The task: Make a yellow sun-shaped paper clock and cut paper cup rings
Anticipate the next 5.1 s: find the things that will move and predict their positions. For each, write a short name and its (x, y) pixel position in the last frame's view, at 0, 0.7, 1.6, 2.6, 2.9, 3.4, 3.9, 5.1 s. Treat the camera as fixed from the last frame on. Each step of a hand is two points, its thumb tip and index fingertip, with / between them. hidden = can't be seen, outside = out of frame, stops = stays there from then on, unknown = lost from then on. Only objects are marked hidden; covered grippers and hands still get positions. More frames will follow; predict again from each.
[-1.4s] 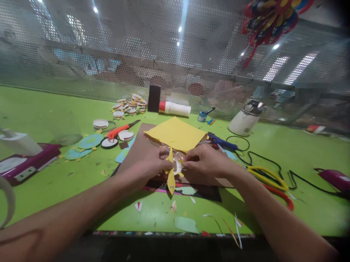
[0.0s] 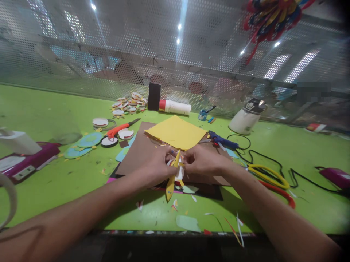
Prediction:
left hand: (182, 172)/(181, 160) (178, 166)/(176, 154) (177, 169)/(177, 157) (176, 168)/(176, 157) (178, 168)/(178, 155) (178, 169)/(178, 156) (177, 168)/(178, 155) (178, 166)/(178, 153)
right hand: (187, 170)/(192, 171) (183, 160)/(186, 163) (183, 159)/(184, 163) (184, 161)/(184, 164) (183, 160)/(184, 161) (184, 160)/(183, 164) (183, 161)/(180, 163) (185, 158)/(184, 162)

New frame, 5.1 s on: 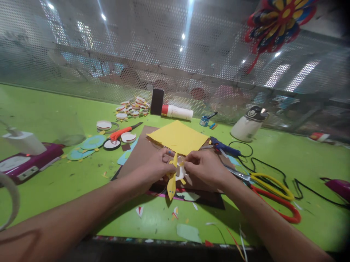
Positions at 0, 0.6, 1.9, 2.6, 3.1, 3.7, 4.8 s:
yellow paper turtle craft on a cup ring: (176, 171) (176, 170) (177, 167) (177, 165) (175, 164) (173, 169) (176, 154)
left hand: (179, 172)/(179, 159) (181, 170)/(180, 157) (181, 166)/(179, 152) (183, 163)/(180, 146) (179, 162)/(177, 148) (178, 172)/(182, 155) (177, 155)/(179, 154)
right hand: (186, 164)/(186, 168) (182, 158)/(181, 159) (180, 157)/(179, 151) (185, 153)/(178, 147) (191, 142)/(178, 145) (178, 167)/(177, 151) (182, 154)/(185, 144)

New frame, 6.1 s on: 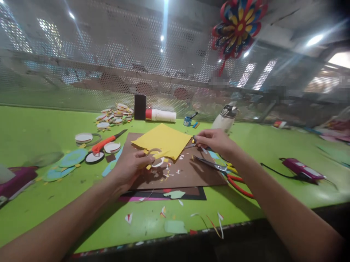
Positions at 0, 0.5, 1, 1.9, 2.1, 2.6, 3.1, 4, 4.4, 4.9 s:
blue hot glue gun: (200, 143) (202, 143) (209, 135) (183, 155) (180, 155) (179, 155) (179, 154) (177, 154) (178, 153) (180, 146)
right hand: (194, 138)/(195, 142) (201, 147)/(201, 144) (207, 141)/(207, 141) (186, 162)/(188, 167) (186, 162)/(184, 166) (185, 162)/(186, 168) (187, 163)/(189, 168) (188, 163)/(189, 168) (189, 163)/(189, 167) (191, 157)/(193, 160)

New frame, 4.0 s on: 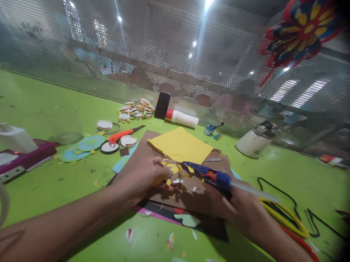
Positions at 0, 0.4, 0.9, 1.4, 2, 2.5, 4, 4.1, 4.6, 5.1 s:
yellow paper turtle craft on a cup ring: (173, 172) (173, 172) (174, 172) (177, 177) (179, 178) (179, 185) (177, 183) (178, 183) (180, 182) (180, 181)
blue hot glue gun: (212, 176) (214, 175) (222, 167) (232, 159) (227, 163) stops
left hand: (175, 177)/(172, 170) (176, 175)/(174, 168) (176, 175)/(175, 168) (182, 178)/(179, 169) (181, 181)/(179, 168) (183, 187)/(181, 180) (182, 186)/(176, 176) (182, 185)/(176, 175) (183, 186)/(181, 178) (184, 185)/(183, 176)
right hand: (213, 185)/(211, 190) (213, 185)/(211, 189) (217, 177)/(216, 181) (226, 162)/(227, 158) (232, 158)/(227, 152) (189, 175)/(189, 176) (187, 176)/(184, 180) (188, 172)/(188, 176) (189, 169)/(188, 171) (188, 170)/(185, 170)

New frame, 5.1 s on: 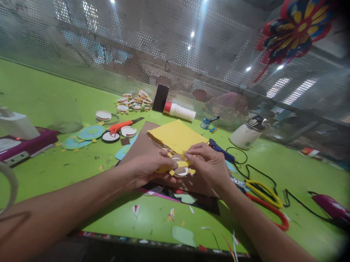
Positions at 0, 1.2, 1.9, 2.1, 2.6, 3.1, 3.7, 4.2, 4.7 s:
right hand: (186, 156)/(184, 156) (189, 156)/(187, 158) (188, 159)/(188, 158) (188, 159)/(189, 162) (188, 158)/(189, 163) (187, 161)/(189, 164) stops

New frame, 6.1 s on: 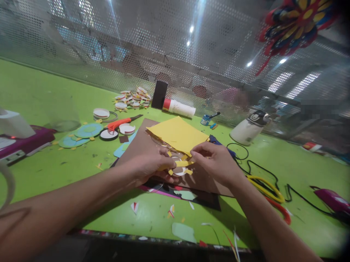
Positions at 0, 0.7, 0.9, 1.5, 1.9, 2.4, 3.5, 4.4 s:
right hand: (194, 154)/(192, 157) (191, 159)/(187, 161) (191, 158)/(188, 159) (190, 157)/(189, 161) (186, 159)/(188, 165) stops

